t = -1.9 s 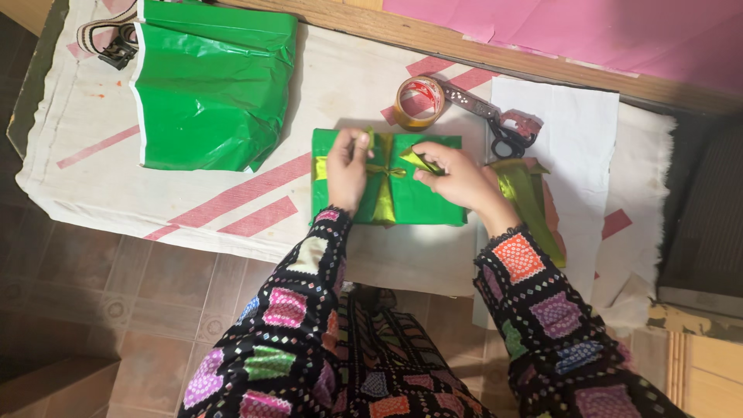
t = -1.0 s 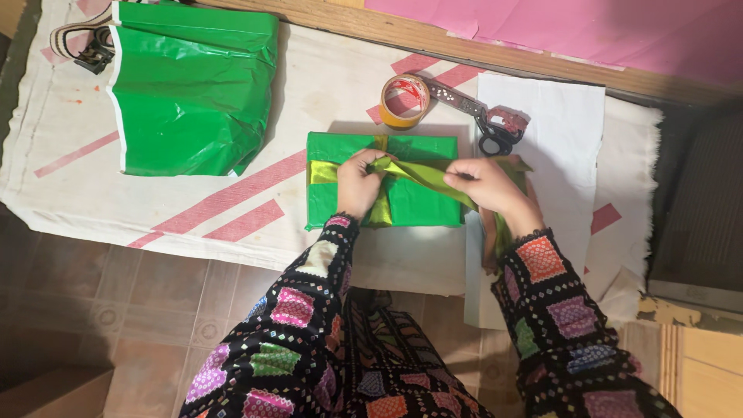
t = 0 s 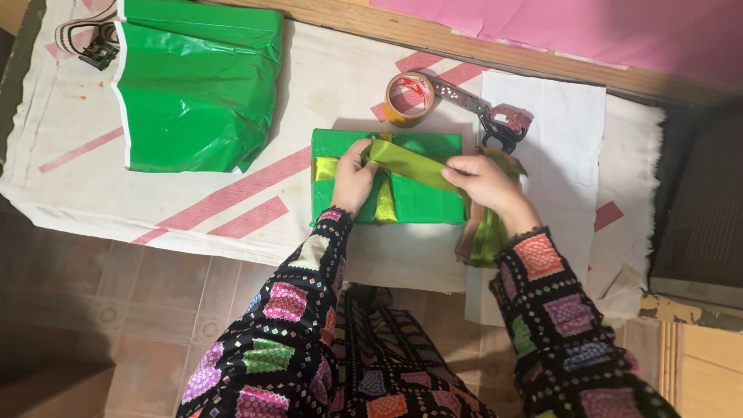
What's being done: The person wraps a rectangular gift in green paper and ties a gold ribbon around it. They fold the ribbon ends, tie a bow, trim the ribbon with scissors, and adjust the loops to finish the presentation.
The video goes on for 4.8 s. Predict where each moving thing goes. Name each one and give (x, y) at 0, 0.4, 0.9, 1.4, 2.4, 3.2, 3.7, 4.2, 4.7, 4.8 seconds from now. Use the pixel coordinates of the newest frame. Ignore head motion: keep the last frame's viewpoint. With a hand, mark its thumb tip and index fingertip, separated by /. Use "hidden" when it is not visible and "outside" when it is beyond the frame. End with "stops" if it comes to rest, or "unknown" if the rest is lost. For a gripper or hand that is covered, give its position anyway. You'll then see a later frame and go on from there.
gold-green satin ribbon: (404, 161) (379, 153) (381, 175) (381, 173) (382, 146) (381, 144) (384, 147) (393, 151) (407, 169) (409, 166)
peach card wound with ribbon: (488, 218) (502, 174) (495, 172) (493, 182) (498, 176) stops
left hand: (378, 161)/(385, 144) (389, 171)/(390, 152) (367, 147)/(380, 147) (354, 139)/(370, 138) (353, 140)/(365, 139) (372, 148)/(383, 140) (396, 159)/(397, 149) (394, 157)/(379, 141) (403, 166)/(410, 129) (405, 165)/(404, 154)
right hand: (442, 174)/(454, 183) (391, 154)/(399, 160) (395, 182)/(397, 171) (389, 199)/(400, 194) (391, 169)/(394, 144) (391, 150)/(396, 145) (401, 153)/(405, 146) (409, 168)/(410, 164) (414, 165)/(414, 160) (415, 164)/(414, 159)

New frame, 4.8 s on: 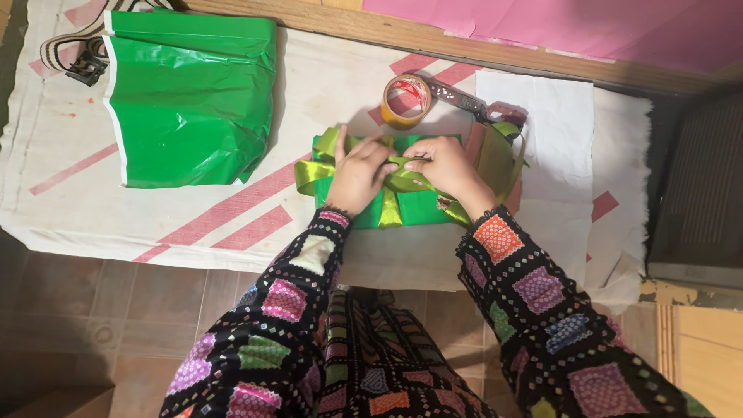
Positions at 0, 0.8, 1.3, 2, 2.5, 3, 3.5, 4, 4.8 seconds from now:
gold-green satin ribbon: (399, 167) (399, 164) (397, 160) (397, 160) (399, 157) (394, 149) (388, 148) (385, 143) (395, 153)
large black-handled scissors: (477, 108) (478, 106) (477, 107) (499, 101) (494, 70) (445, 160) (437, 211) (458, 234) (431, 212)
left hand: (395, 167)/(393, 156) (398, 167)/(388, 162) (395, 164)/(386, 161) (389, 158)/(387, 151) (391, 158)/(382, 151) (388, 148)/(381, 143) (380, 141)/(375, 144) (377, 137)/(374, 140) (392, 149)/(384, 150)
right hand: (406, 165)/(404, 160) (479, 113)/(481, 110) (480, 133)/(488, 124) (503, 126)/(514, 113) (476, 99)/(486, 94) (453, 183)/(451, 189) (473, 237)/(451, 234) (476, 247)/(474, 264) (446, 214)/(427, 237)

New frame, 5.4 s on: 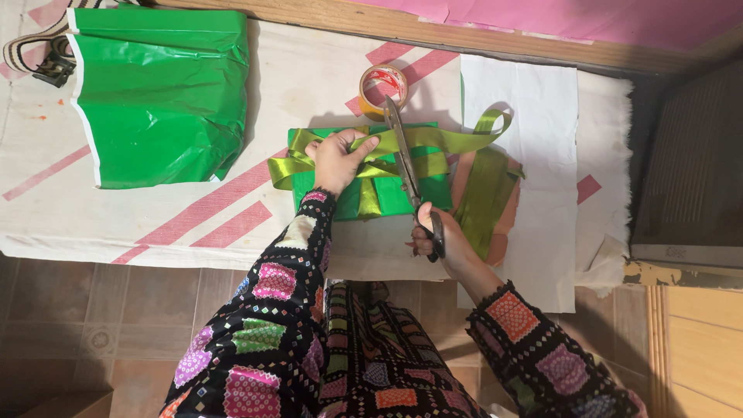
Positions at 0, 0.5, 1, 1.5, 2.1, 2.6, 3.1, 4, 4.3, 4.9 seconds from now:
right hand: (427, 205)/(422, 222) (421, 212)/(423, 225) (428, 205)/(422, 225) (422, 209)/(420, 224) (435, 203)/(414, 231) (425, 209)/(421, 234) (424, 215)/(423, 236) (422, 215)/(421, 237) (422, 217)/(422, 239) (425, 201)/(419, 228)

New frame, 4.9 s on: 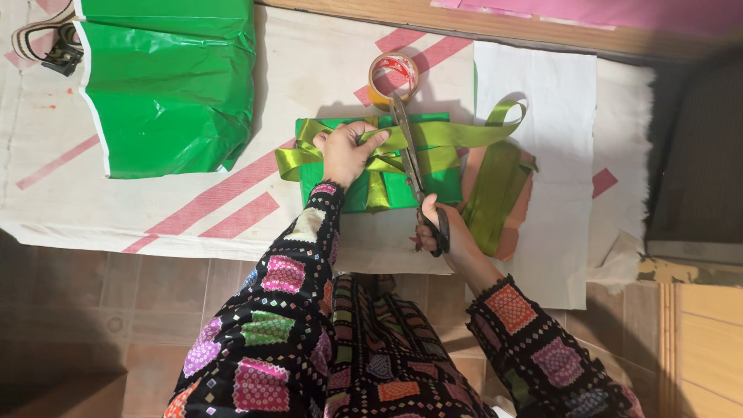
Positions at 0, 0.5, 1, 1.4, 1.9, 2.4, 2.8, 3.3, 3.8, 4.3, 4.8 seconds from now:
gold-green satin ribbon: (391, 138) (391, 137) (387, 138) (384, 135) (372, 135) (378, 144) (384, 138) (393, 109) (384, 103) (394, 122) (392, 128)
large black-handled scissors: (418, 186) (418, 183) (437, 169) (472, 133) (482, 118) (473, 116) stops
left hand: (388, 136)/(378, 139) (386, 136)/(376, 139) (384, 132)/(376, 136) (381, 133)/(371, 133) (371, 126)/(367, 128) (377, 138)/(373, 127) (384, 129)/(382, 119) (350, 185)/(341, 151) (332, 109)/(339, 116) (379, 148)/(376, 134) (367, 152)/(369, 130)
right hand: (430, 194)/(423, 221) (426, 198)/(422, 219) (450, 184)/(439, 203) (452, 145)/(462, 157) (472, 150)/(498, 146) (468, 149)/(485, 150) (409, 146)/(423, 124) (426, 129)/(431, 123) (420, 135)/(421, 123) (416, 135)/(416, 123) (404, 154)/(418, 132)

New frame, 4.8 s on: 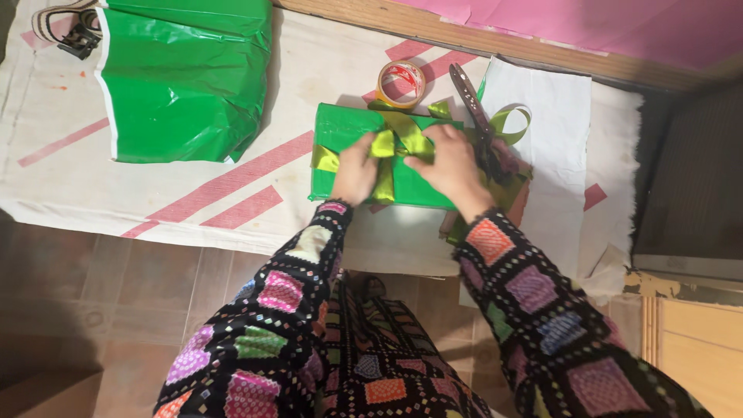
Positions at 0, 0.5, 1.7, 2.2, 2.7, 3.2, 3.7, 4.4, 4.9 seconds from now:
green wrapped gift box: (388, 157) (390, 156) (397, 164) (413, 166) (413, 165) (397, 165) (389, 169) stops
gold-green satin ribbon: (401, 132) (438, 121) (307, 163) (306, 151) (305, 139) (446, 129) (413, 159) (397, 128) (382, 144)
left hand: (374, 155)/(377, 133) (312, 147)/(303, 131) (301, 160)/(296, 158) (286, 144)/(280, 142) (297, 134)/(285, 132) (362, 139)/(362, 132) (401, 174)/(405, 144) (389, 137)/(390, 125) (352, 158)/(357, 144)
right hand: (410, 159)/(426, 139) (443, 146)/(463, 129) (351, 210)/(352, 139) (365, 209)/(369, 139) (425, 151)/(449, 115) (456, 137)/(455, 132) (421, 117)/(413, 104) (425, 128)/(418, 124) (406, 168)/(407, 143)

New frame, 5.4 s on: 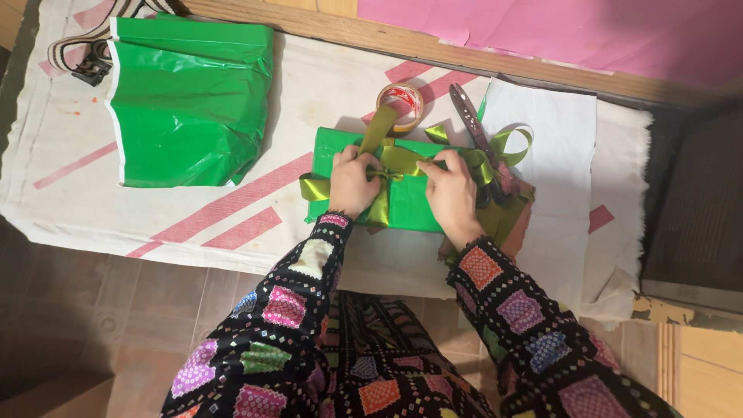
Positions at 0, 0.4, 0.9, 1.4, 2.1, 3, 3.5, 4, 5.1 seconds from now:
gold-green satin ribbon: (395, 160) (389, 171) (425, 122) (412, 124) (395, 154) (391, 160) (376, 150) (372, 144) (400, 158)
left hand: (375, 178)/(377, 169) (378, 177)/(379, 165) (383, 152)/(395, 148) (406, 190)/(408, 159) (394, 174)/(372, 149) (381, 172)/(378, 149) (343, 151)/(348, 133) (322, 136)/(292, 124) (389, 171)/(388, 160)
right hand: (433, 177)/(419, 163) (425, 190)/(400, 170) (428, 141)/(418, 144) (407, 126)/(396, 126) (414, 185)/(413, 168) (398, 179)/(397, 158) (414, 171)/(419, 144) (420, 177)/(420, 167) (410, 166)/(413, 145)

